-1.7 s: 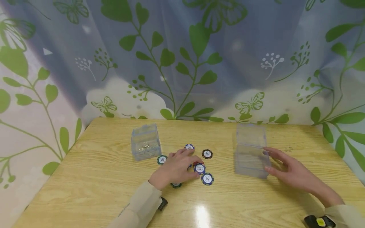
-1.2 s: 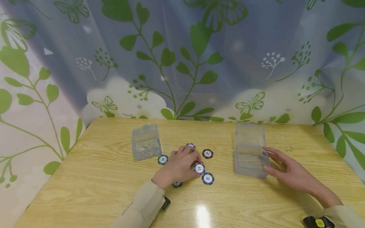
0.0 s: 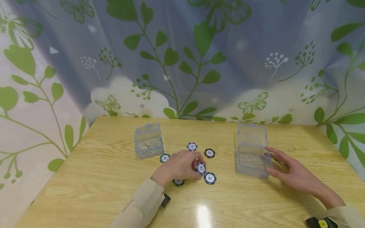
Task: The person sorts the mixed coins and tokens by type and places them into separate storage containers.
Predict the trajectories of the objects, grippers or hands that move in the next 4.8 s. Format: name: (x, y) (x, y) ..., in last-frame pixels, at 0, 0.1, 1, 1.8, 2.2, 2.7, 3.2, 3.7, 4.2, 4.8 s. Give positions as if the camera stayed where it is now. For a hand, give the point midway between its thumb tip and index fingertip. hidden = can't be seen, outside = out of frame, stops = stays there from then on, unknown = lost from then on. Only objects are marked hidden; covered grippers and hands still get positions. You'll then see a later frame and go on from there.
blue 10 poker chip: (201, 168) (201, 166) (212, 158) (225, 155) (231, 152) (242, 153) (245, 154) (244, 157) (241, 165) (241, 165)
left hand: (201, 168) (202, 166) (212, 158) (225, 155) (230, 152) (240, 153) (243, 154) (245, 155) (242, 155) (219, 160)

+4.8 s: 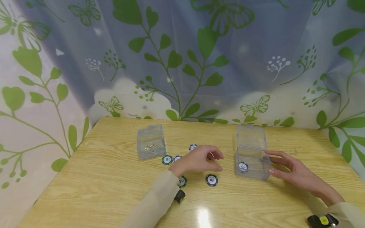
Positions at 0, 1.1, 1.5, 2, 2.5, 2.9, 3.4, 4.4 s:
dark blue 50 poker chip: (212, 181) (212, 180) (212, 179) (212, 179) (210, 179) (213, 172) (219, 159) (239, 156)
left hand: (221, 162) (211, 178) (211, 177) (211, 177) (210, 178) (215, 172) (220, 159) (240, 156)

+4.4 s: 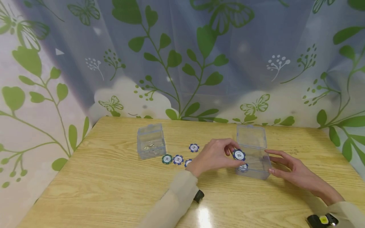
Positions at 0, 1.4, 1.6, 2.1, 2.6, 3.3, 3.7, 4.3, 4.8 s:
dark blue 50 poker chip: (239, 155) (247, 169) stops
left hand: (239, 155) (246, 154) (244, 155) (224, 151) (215, 150) (211, 152) (212, 151) (213, 152) (217, 150)

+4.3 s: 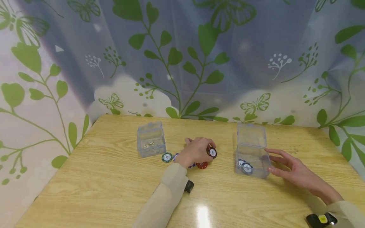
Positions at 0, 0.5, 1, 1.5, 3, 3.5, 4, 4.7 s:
black poker chip: (212, 152) (216, 149) (222, 147) (227, 148) (246, 153) (245, 154) (248, 160) (248, 160)
left hand: (213, 151) (217, 149) (221, 147) (227, 149) (245, 153) (244, 153) (244, 153) (223, 147)

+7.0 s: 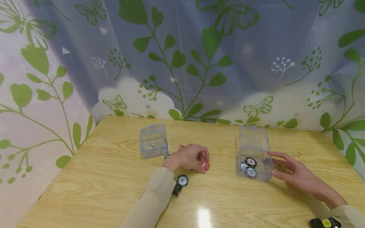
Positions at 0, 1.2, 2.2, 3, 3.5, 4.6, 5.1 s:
red poker chip: (205, 165) (202, 165) (218, 153) (234, 154) (243, 157) (259, 160) (260, 161)
left hand: (205, 165) (202, 165) (218, 153) (234, 155) (243, 157) (259, 160) (259, 161)

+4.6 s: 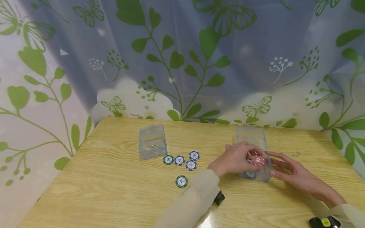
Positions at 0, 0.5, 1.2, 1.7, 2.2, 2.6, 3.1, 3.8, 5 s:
red poker chip: (258, 160) (259, 161) (259, 170) stops
left hand: (258, 160) (258, 161) (255, 159) (239, 153) (219, 151) (202, 146) (190, 146) (194, 153) (200, 149)

